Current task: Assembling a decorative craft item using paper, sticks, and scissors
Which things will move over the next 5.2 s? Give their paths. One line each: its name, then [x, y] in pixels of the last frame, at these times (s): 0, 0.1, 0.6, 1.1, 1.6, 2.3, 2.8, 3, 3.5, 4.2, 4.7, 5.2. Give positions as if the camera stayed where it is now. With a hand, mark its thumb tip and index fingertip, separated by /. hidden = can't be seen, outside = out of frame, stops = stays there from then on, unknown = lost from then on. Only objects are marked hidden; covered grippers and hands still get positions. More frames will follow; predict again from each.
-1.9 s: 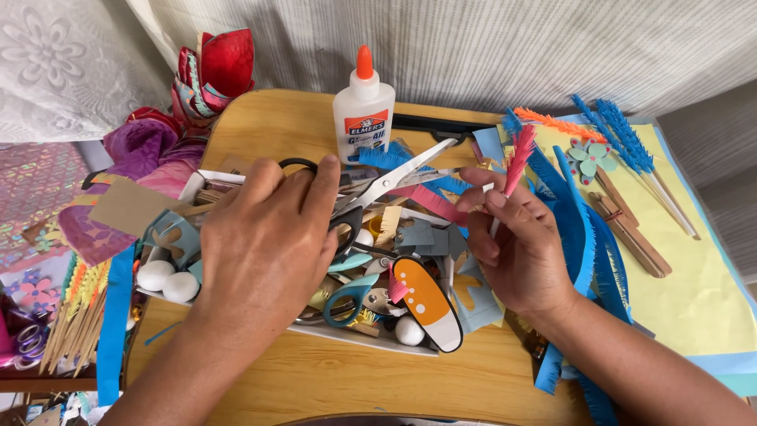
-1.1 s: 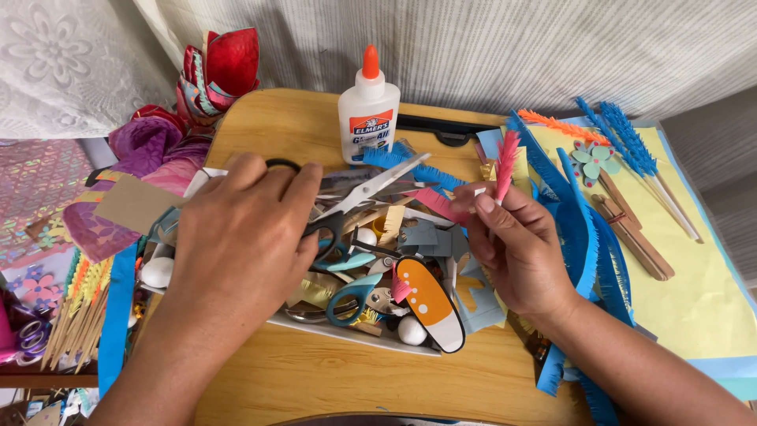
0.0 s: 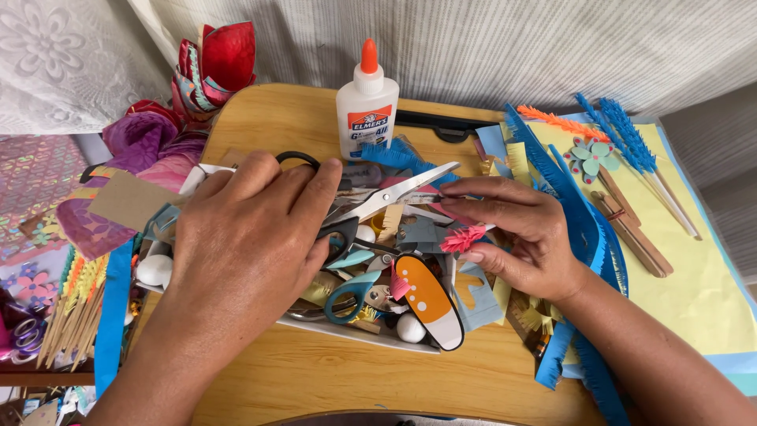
black-handled scissors: [358, 213] [358, 214] [326, 229] [333, 232] stops
white stick with pink fringed paper tip: [468, 237] [471, 234] [523, 175] [532, 174] [529, 199] [509, 221] [513, 201] [511, 188] [504, 185] [487, 195] [454, 225] [472, 196]
pink fringed paper strip: [435, 205] [435, 205] [435, 205] [435, 205] [435, 205] [435, 205] [435, 205] [435, 205] [435, 205] [435, 205] [437, 179] [454, 163]
left hand: [313, 235]/[332, 167] [312, 235]/[331, 167] [307, 262]/[286, 225] [478, 207]/[483, 220] [471, 211]/[468, 221] [449, 207]/[448, 216] [304, 88]/[305, 88] [289, 83]/[298, 77] [291, 70]/[299, 73] [298, 69]/[285, 49] [397, 233]/[412, 222] [391, 235]/[390, 253]
right hand: [468, 254]/[445, 208] [470, 251]/[446, 202] [533, 188]/[471, 185] [496, 211]/[514, 153] [481, 217]/[534, 158] [472, 215]/[512, 172] [489, 195]/[499, 172] [486, 190]/[494, 178] [482, 189]/[486, 181] [480, 203]/[465, 211] [446, 248]/[439, 202] [465, 216]/[448, 194]

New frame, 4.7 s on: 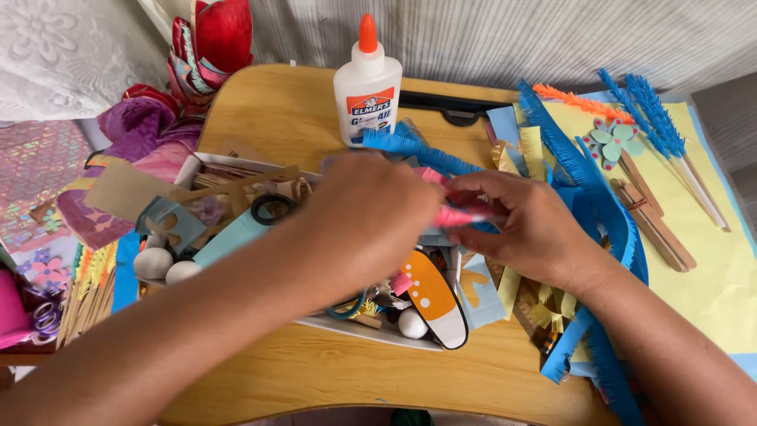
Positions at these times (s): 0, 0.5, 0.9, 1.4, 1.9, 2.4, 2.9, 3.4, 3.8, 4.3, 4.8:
black-handled scissors: [330, 223] [330, 223] [330, 223] [330, 223] [330, 223] [330, 223] [330, 223] [330, 223] [353, 227] [383, 233] [383, 233]
white stick with pink fringed paper tip: [458, 217] [478, 186] [475, 189] [469, 199] [463, 215] [466, 197] [462, 201] [458, 217] [473, 194] [496, 166] [487, 176]
white box of craft supplies: [303, 253] [303, 253] [304, 253] [300, 260] [296, 269] [287, 284] stops
pink fringed paper strip: [432, 176] [445, 161] [438, 164] [422, 170] [432, 195] [442, 164] [440, 166] [407, 179] [430, 165] [427, 196] [453, 165]
left hand: [398, 224]/[414, 212] [392, 226]/[390, 245] [409, 214]/[404, 226] [402, 242]/[400, 258] [401, 235]/[425, 233] [388, 248]/[386, 256] [393, 266]/[407, 280] [378, 274]/[378, 296] [367, 282]/[367, 297] [395, 252]/[382, 221] [380, 252]/[378, 230]
right hand: [449, 240]/[442, 192] [470, 207]/[452, 183] [463, 232]/[447, 175] [461, 244]/[456, 149] [468, 252]/[459, 150] [475, 221]/[461, 149] [468, 223]/[457, 152] [458, 243]/[443, 166] [466, 216]/[457, 148] [481, 194]/[481, 138] [484, 204]/[477, 146]

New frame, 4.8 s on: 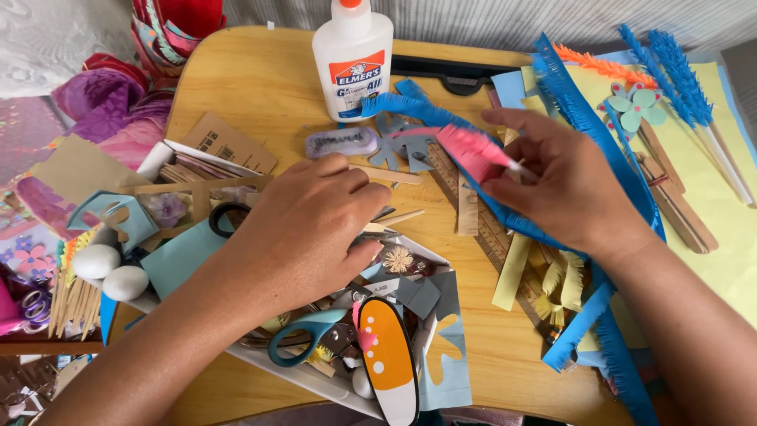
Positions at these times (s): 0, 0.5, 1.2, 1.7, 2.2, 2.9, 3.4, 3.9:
black-handled scissors: [374, 220] [356, 224] [265, 241] stops
white stick with pink fringed paper tip: [491, 153] [498, 143] [493, 147] [491, 154] [472, 173] [472, 176] [466, 192] [458, 195]
white box of craft supplies: [267, 275] [263, 278] [291, 254] stops
pink fringed paper strip: [452, 142] [473, 139] [450, 172] [428, 166] stops
left hand: [373, 240]/[370, 216] [352, 236]/[330, 227] [436, 246]/[445, 229] [404, 219]/[396, 227] [381, 260]/[369, 289] [397, 222]/[405, 232] [395, 248]/[419, 276] [403, 255]/[409, 258]
right hand: [487, 183]/[480, 117] [485, 176]/[478, 116] [485, 177]/[477, 121] [471, 191]/[458, 143] [459, 207]/[441, 164] [461, 215]/[439, 165] [476, 228]/[444, 146] [460, 229]/[435, 149]

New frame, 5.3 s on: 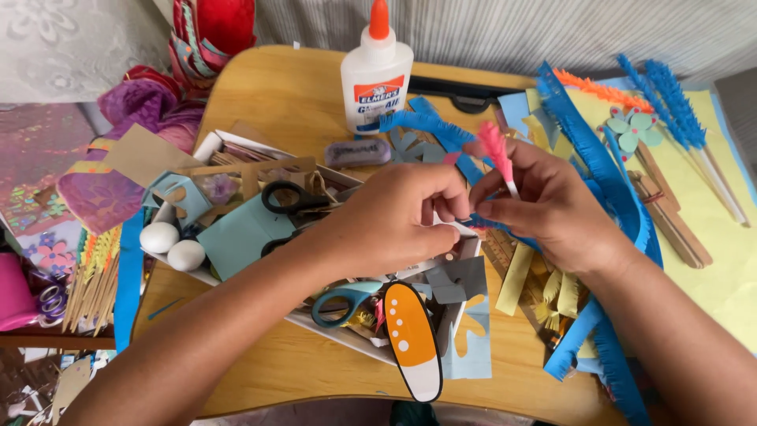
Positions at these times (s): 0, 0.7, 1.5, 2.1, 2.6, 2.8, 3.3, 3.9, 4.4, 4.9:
white stick with pink fringed paper tip: [500, 160] [509, 146] [458, 175] [460, 175] [461, 173] [461, 173] [464, 171] [464, 173] [450, 192] [452, 195]
small piece of white tape: hidden [466, 195] [462, 205] [466, 202] [467, 196] [468, 196] [469, 195] [471, 194] [461, 213] [464, 216]
left hand: [450, 233]/[456, 225] [463, 201]/[460, 202] [450, 209]/[450, 208] [437, 230]/[457, 207] [439, 230]/[457, 202] [438, 231]/[462, 204] [449, 245]/[470, 199] [449, 221]/[448, 192] [453, 214]/[452, 211] [456, 220]/[452, 220]
right hand: [480, 210]/[465, 152] [508, 195]/[467, 189] [470, 218]/[459, 193] [475, 218]/[460, 193] [480, 210]/[468, 184] [478, 209]/[470, 183] [480, 208]/[474, 185] [482, 201]/[473, 189] [472, 221]/[464, 206] [476, 223]/[464, 211]

